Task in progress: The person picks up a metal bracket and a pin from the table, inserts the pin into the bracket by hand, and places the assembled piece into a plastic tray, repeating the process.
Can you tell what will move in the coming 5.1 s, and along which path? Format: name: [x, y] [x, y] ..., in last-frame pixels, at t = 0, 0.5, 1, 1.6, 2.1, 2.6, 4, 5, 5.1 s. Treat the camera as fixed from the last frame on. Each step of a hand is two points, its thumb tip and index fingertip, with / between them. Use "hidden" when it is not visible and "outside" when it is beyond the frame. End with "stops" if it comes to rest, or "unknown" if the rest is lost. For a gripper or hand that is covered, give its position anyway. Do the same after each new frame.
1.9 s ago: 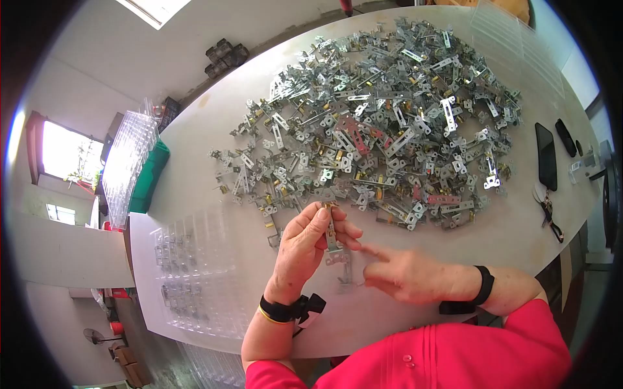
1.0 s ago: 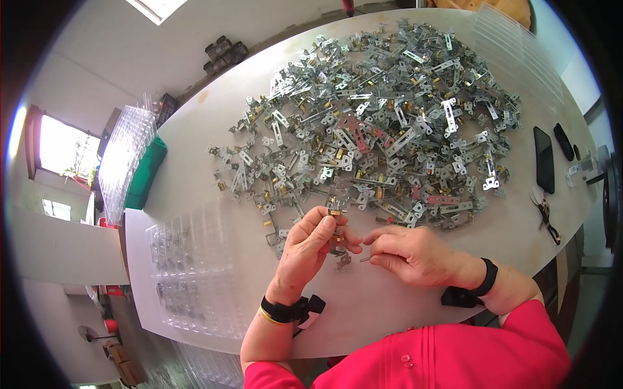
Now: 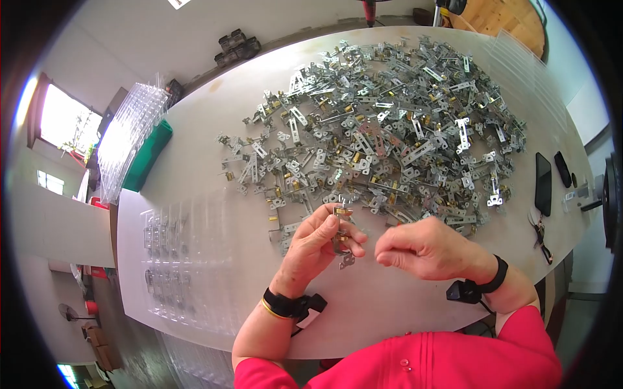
slotted metal hinge bracket: [342, 236] [342, 235] [347, 239] [355, 242] [359, 249] [341, 235] [359, 238] [356, 240] [351, 240]
thin metal pin: [365, 265] [363, 204] [362, 209] [364, 219] [361, 221] [364, 207] [364, 220] [362, 226] [362, 228]
left hand: [327, 212]/[349, 210] [331, 213]/[355, 207] [337, 219]/[354, 210] [352, 232]/[361, 219] [368, 244]/[375, 231] [328, 220]/[350, 206] [356, 245]/[362, 224] [363, 251]/[354, 220] [364, 252]/[352, 219]
right hand: [382, 264]/[382, 259] [379, 210]/[378, 206] [377, 214]/[378, 212] [374, 229]/[372, 216] [375, 226]/[377, 223] [380, 215]/[381, 213] [388, 218]/[366, 217] [375, 228]/[375, 226] [375, 229]/[373, 226]

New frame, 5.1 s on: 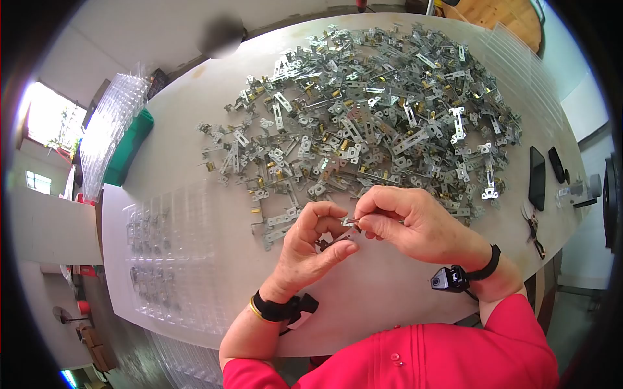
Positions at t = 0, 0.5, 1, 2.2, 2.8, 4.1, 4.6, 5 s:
slotted metal hinge bracket: [340, 235] [344, 197] [320, 220] [346, 226] [316, 232] [346, 240] [342, 237] [353, 230]
thin metal pin: [351, 223] [369, 185] [334, 280] [346, 220] [355, 200] [348, 224] [352, 210] [353, 212]
left hand: [354, 248]/[340, 212] [302, 209]/[314, 212] [297, 199]/[325, 191] [347, 227]/[349, 215] [309, 208]/[326, 206] [358, 244]/[349, 228] [358, 244]/[343, 231] [349, 238]/[344, 224]
right hand: [366, 223]/[364, 221] [380, 198]/[381, 188] [353, 270]/[342, 264] [358, 236]/[358, 223] [369, 211]/[370, 206] [361, 228]/[361, 229] [365, 215]/[366, 213] [366, 214]/[368, 215]

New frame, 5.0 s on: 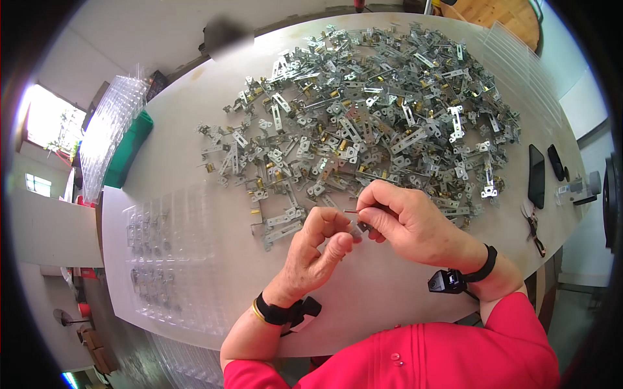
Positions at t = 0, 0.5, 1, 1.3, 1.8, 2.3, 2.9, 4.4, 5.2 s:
slotted metal hinge bracket: [352, 230] [357, 223] [338, 206] [322, 198] [309, 209] [331, 223] [341, 223] [364, 226] [197, 250]
thin metal pin: [351, 211] [363, 189] [365, 175] [355, 188] [338, 216] [346, 217] [349, 230] hidden [340, 249]
left hand: [348, 237]/[343, 223] [335, 228]/[345, 221] [329, 234]/[325, 195] [305, 217]/[307, 181] [300, 212]/[312, 197] [332, 227]/[339, 218] [341, 231]/[342, 225] [366, 241]/[354, 220] [199, 266]/[196, 263]
right hand: [365, 213]/[367, 214] [375, 193]/[376, 195] [374, 183]/[371, 185] [363, 194]/[359, 197] [347, 220]/[347, 223] [364, 221]/[365, 218] [362, 235]/[367, 231] [379, 200]/[381, 198] [355, 248]/[356, 246]

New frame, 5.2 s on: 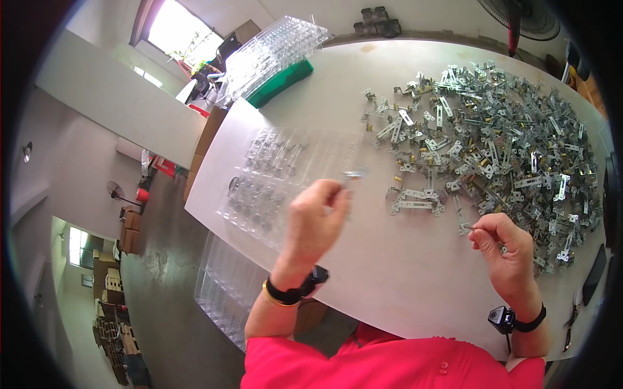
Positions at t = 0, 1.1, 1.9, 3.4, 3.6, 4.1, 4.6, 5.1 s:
slotted metal hinge bracket: [349, 179] [276, 205] hidden hidden hidden hidden hidden hidden
thin metal pin: [468, 228] [450, 246] [489, 221] [501, 189] [492, 198] [490, 200] [487, 203] hidden
slotted metal hinge bracket: [416, 204] [416, 204] [416, 204] [476, 213] [473, 210] [473, 209] [481, 210] [477, 214]
left hand: [343, 193]/[340, 189] [285, 213]/[276, 214] [412, 214]/[415, 202] [475, 199]/[483, 211] [470, 195]/[481, 202] [473, 199]/[478, 197] [475, 210]/[478, 201] [478, 222]/[482, 211]
right hand: [478, 232]/[480, 230] [459, 251]/[462, 246] [497, 230]/[501, 226] [508, 201]/[509, 197] [500, 208]/[501, 206] [498, 212]/[502, 212] [494, 214]/[499, 204] [493, 217]/[495, 218]

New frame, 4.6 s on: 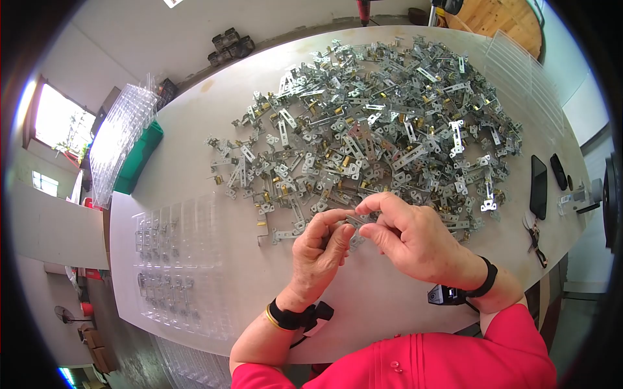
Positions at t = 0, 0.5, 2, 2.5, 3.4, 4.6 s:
left hand: [348, 227]/[350, 213] [360, 235]/[359, 221] [334, 222]/[340, 213] [347, 231]/[342, 222] [346, 226]/[347, 225] [323, 222]/[338, 214]
right hand: [369, 228]/[371, 213] [369, 231]/[373, 229] [373, 223]/[376, 213] [371, 216]/[359, 220] [371, 229]/[375, 224] [380, 197]/[383, 201]

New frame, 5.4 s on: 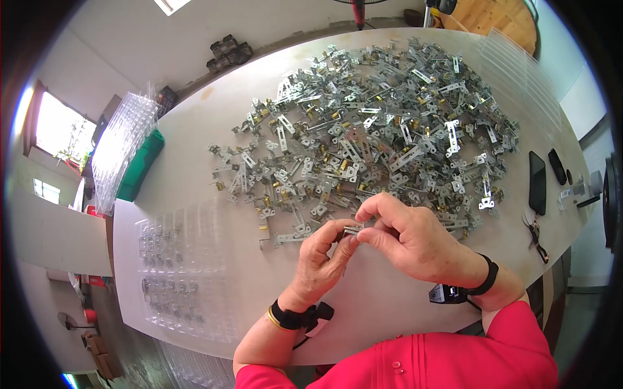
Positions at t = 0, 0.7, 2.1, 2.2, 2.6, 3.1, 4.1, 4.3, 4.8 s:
thin metal pin: [354, 230] [354, 224] [360, 221] [358, 224] [357, 226] [357, 230] [360, 214] [358, 218] [354, 234]
slotted metal hinge bracket: [348, 234] [365, 252] [343, 246] [348, 247] [360, 242] [363, 252] [342, 247] [342, 248] [348, 247]
left hand: [354, 238]/[355, 222] [375, 253]/[377, 244] [346, 237]/[354, 228] [353, 240]/[360, 231] [363, 248]/[365, 235] [373, 256]/[373, 239] [341, 229]/[356, 228] [336, 227]/[353, 228] [361, 239]/[360, 230]
right hand: [367, 234]/[367, 222] [368, 230]/[370, 226] [375, 224]/[380, 220] [373, 225]/[378, 222] [370, 223]/[368, 228] [371, 231]/[375, 226] [377, 220]/[380, 216] [376, 222]/[379, 219] [370, 233]/[372, 228]

